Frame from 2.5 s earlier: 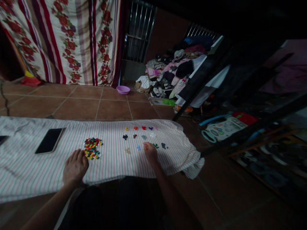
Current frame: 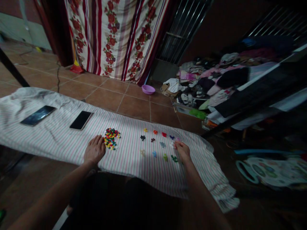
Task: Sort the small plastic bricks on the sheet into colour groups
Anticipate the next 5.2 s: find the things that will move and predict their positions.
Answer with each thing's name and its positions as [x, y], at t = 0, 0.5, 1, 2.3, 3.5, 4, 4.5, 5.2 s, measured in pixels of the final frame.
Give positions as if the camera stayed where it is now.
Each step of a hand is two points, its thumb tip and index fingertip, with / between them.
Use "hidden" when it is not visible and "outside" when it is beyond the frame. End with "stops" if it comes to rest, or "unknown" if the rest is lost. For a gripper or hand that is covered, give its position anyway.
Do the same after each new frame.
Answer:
small pink brick: hidden hidden [117, 147] [130, 158] [174, 155] [175, 149] [176, 144] hidden
right hand: [175, 143]/[174, 142] [135, 148]/[133, 146] [118, 149]/[117, 146] [131, 159]/[130, 160] [175, 157]/[173, 154] unknown

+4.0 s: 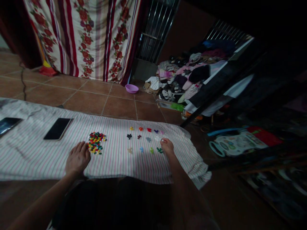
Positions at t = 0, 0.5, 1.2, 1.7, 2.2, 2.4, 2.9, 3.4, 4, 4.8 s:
small dark grey brick: hidden hidden hidden hidden hidden hidden hidden [107, 136] [110, 137] [109, 149]

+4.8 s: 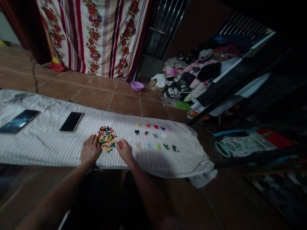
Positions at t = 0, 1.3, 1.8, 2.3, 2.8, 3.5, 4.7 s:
small dark grey brick: [118, 142] [176, 151] [177, 150] hidden hidden hidden hidden
right hand: [118, 146]/[117, 143] [178, 154]/[177, 152] [179, 153]/[178, 151] [177, 158]/[176, 155] [163, 160]/[162, 158] [123, 149]/[120, 146] [120, 141]/[120, 140]

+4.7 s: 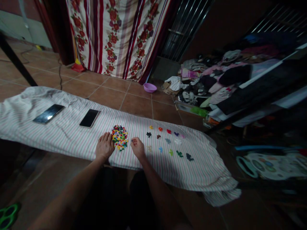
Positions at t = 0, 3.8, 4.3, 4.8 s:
small dark grey brick: [132, 141] [194, 162] hidden hidden
right hand: [132, 142]/[131, 140] [196, 166]/[196, 160] [184, 158]/[182, 154] [141, 143]/[138, 142]

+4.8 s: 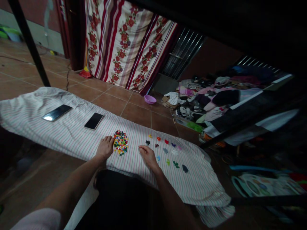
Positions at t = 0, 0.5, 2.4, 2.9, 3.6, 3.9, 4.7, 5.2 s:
small dark grey brick: hidden [126, 136] [146, 144] [163, 155] [188, 170] [185, 169] hidden hidden
right hand: [141, 149]/[138, 148] [129, 138]/[126, 137] [145, 145]/[145, 144] unknown

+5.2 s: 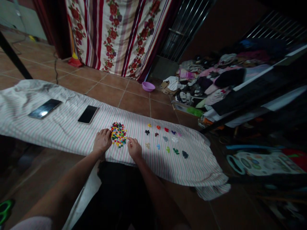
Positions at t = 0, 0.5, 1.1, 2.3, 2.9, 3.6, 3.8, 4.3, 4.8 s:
small black brick: hidden hidden hidden [124, 127] [141, 129] [149, 133] [149, 133] hidden hidden
right hand: [130, 142]/[127, 138] [126, 134]/[123, 130] [122, 127]/[121, 129] [124, 129]/[123, 128] [142, 132]/[140, 130] [152, 135]/[149, 133] [152, 135]/[149, 132] [150, 132]/[148, 130] [122, 132]/[119, 131]

